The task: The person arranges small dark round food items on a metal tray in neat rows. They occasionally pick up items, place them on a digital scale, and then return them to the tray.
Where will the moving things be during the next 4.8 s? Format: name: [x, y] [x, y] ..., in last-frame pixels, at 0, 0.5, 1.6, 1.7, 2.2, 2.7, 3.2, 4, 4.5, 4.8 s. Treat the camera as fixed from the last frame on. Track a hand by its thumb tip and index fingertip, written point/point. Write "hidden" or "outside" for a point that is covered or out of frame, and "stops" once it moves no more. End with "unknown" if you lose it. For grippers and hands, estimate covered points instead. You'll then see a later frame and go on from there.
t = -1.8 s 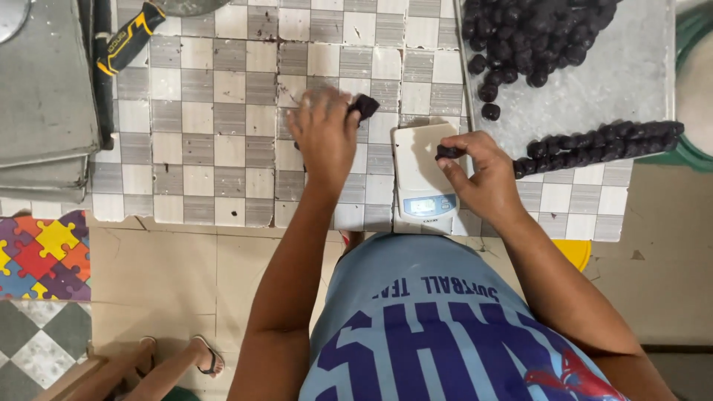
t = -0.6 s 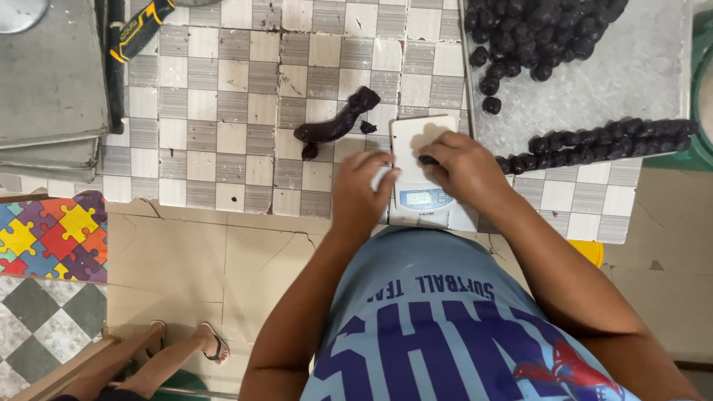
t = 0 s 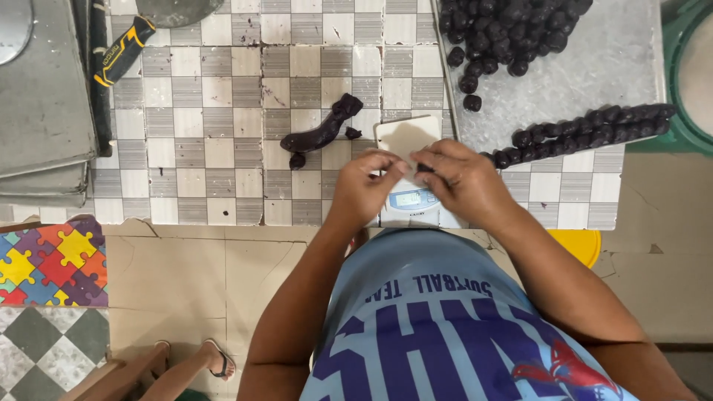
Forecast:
dark purple dough ball: [424, 168] [422, 158] [395, 171] [381, 182] [404, 158] [406, 159] [406, 159] hidden hidden hidden
left hand: [409, 165]/[405, 168] [323, 168]/[321, 161] [374, 177]/[370, 189] [377, 177]/[374, 191] [347, 176]/[344, 179] [343, 177]/[345, 172] [340, 178]/[340, 168] [325, 170]/[325, 144] [429, 157]/[486, 147] [432, 135]/[452, 129]
right hand: [419, 175]/[409, 159] [435, 157]/[432, 133] [392, 184]/[384, 162] [375, 200]/[369, 170] [408, 171]/[408, 141] [418, 187]/[418, 167] [450, 165]/[450, 144] [390, 181]/[388, 162] [369, 277]/[376, 228] [550, 126]/[545, 100]

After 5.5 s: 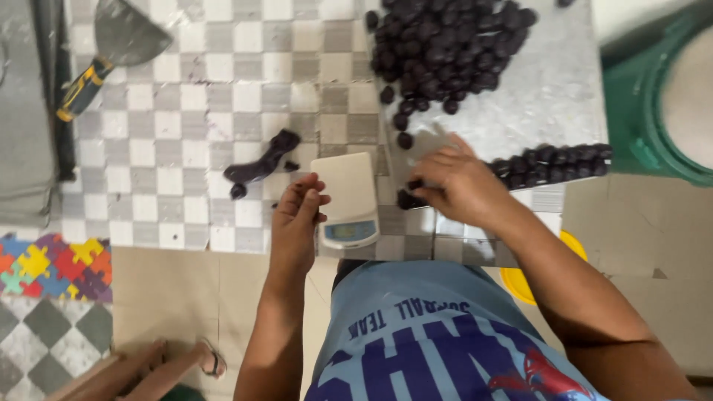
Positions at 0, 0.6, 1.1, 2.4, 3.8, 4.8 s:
dark purple dough ball: [414, 184] [334, 201] [330, 202] hidden hidden hidden
dark purple dough ball: [404, 140] [404, 140] [404, 140] [400, 122] [272, 190] [341, 202]
dark purple dough ball: hidden hidden hidden hidden [337, 195] [418, 173]
left hand: [313, 193]/[314, 177] [226, 212]/[228, 198] [232, 218]/[229, 202] [405, 145]/[415, 125] [263, 200]/[256, 182] [334, 217]/[335, 196]
right hand: [415, 196]/[413, 178] [358, 189]/[353, 169] [341, 201]/[335, 184] [453, 116]/[450, 104] [334, 206]/[327, 181] [416, 176]/[410, 162]

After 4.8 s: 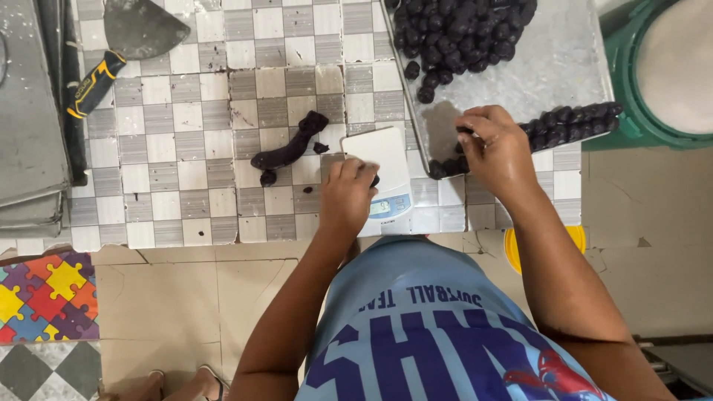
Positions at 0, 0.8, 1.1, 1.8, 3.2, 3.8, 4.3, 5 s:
dark purple dough ball: [424, 95] [424, 95] [424, 95] [427, 87] [325, 185] [447, 154] hidden hidden
dark purple dough ball: hidden hidden hidden [449, 124] [372, 175] [462, 151] [616, 74] hidden
left hand: [373, 191]/[374, 169] [451, 162]/[446, 158] [455, 159]/[448, 142] [429, 99]/[418, 88] [340, 186]/[332, 167] [469, 162]/[461, 136] [428, 157]/[430, 140] [475, 141]/[459, 112]
right hand: [462, 135]/[456, 121] [468, 135]/[464, 113] [448, 91]/[438, 72] [448, 133]/[445, 117] [372, 180]/[366, 158] [470, 151]/[464, 132] [612, 82]/[612, 64] [580, 92]/[586, 65]

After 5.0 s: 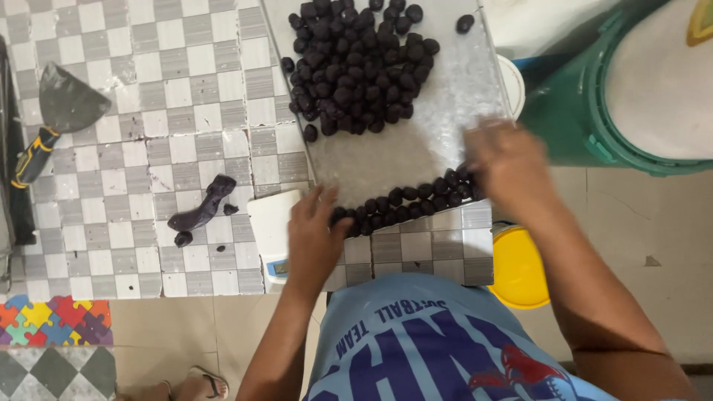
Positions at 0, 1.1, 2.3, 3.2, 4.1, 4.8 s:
dark purple dough ball: hidden hidden hidden [250, 251] [222, 252] [228, 254]
dark purple dough ball: hidden hidden hidden [353, 133] [262, 228] [261, 232]
left hand: [353, 217]/[336, 188] [368, 136]/[372, 109] [361, 145]/[364, 146] [239, 271]/[231, 243] [207, 272]/[197, 242] [210, 268]/[214, 246]
right hand: [466, 161]/[469, 135] [391, 131]/[382, 100] [385, 167]/[388, 165] [343, 143]/[362, 131] [298, 225]/[290, 206] [265, 239]/[260, 225]

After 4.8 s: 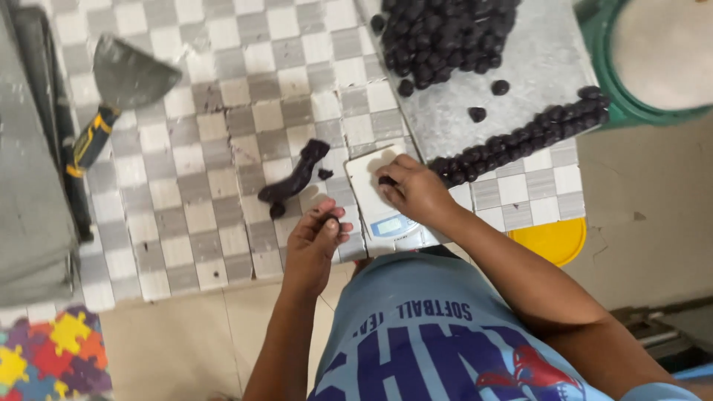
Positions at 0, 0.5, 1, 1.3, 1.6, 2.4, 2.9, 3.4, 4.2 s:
dark purple dough ball: [329, 219] [331, 188] stops
dark purple dough ball: hidden hidden hidden hidden hidden [520, 117] [510, 135] [390, 186] [390, 186]
dark purple dough ball: hidden hidden hidden hidden [437, 163] [459, 167] [420, 186] [317, 243] [286, 248]
left hand: [334, 225]/[332, 203] [364, 187]/[382, 162] [428, 174]/[456, 165] [407, 176]/[458, 132] [423, 157]/[433, 140] [451, 158]/[450, 144] [412, 178]/[413, 166] [307, 236]/[308, 223] [302, 239]/[298, 231]
right hand: [385, 190]/[379, 176] [412, 202]/[398, 164] [501, 131]/[507, 99] [461, 112]/[484, 72] [529, 102]/[531, 81] [554, 104]/[532, 100] [542, 128]/[523, 121] [406, 202]/[403, 187] [406, 201]/[405, 187]

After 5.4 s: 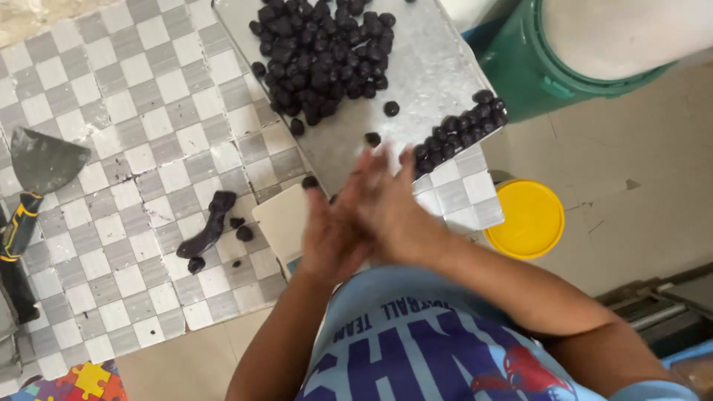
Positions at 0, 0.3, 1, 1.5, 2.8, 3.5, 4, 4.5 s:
dark purple dough ball: [310, 183] [310, 183] [310, 183] [310, 183] [310, 152] hidden hidden hidden
left hand: [309, 185]/[381, 156] [326, 180]/[383, 148] [388, 162]/[377, 144] [362, 161]/[361, 144] [316, 165]/[315, 145] [425, 106]/[422, 85] [455, 120]/[456, 98] [364, 62]/[369, 43]
right hand: [342, 261]/[342, 179] [365, 223]/[360, 135] [436, 157]/[425, 143] [395, 135]/[374, 124] [466, 119]/[442, 120] [475, 102]/[455, 98] [424, 5]/outside [426, 135]/[420, 126]

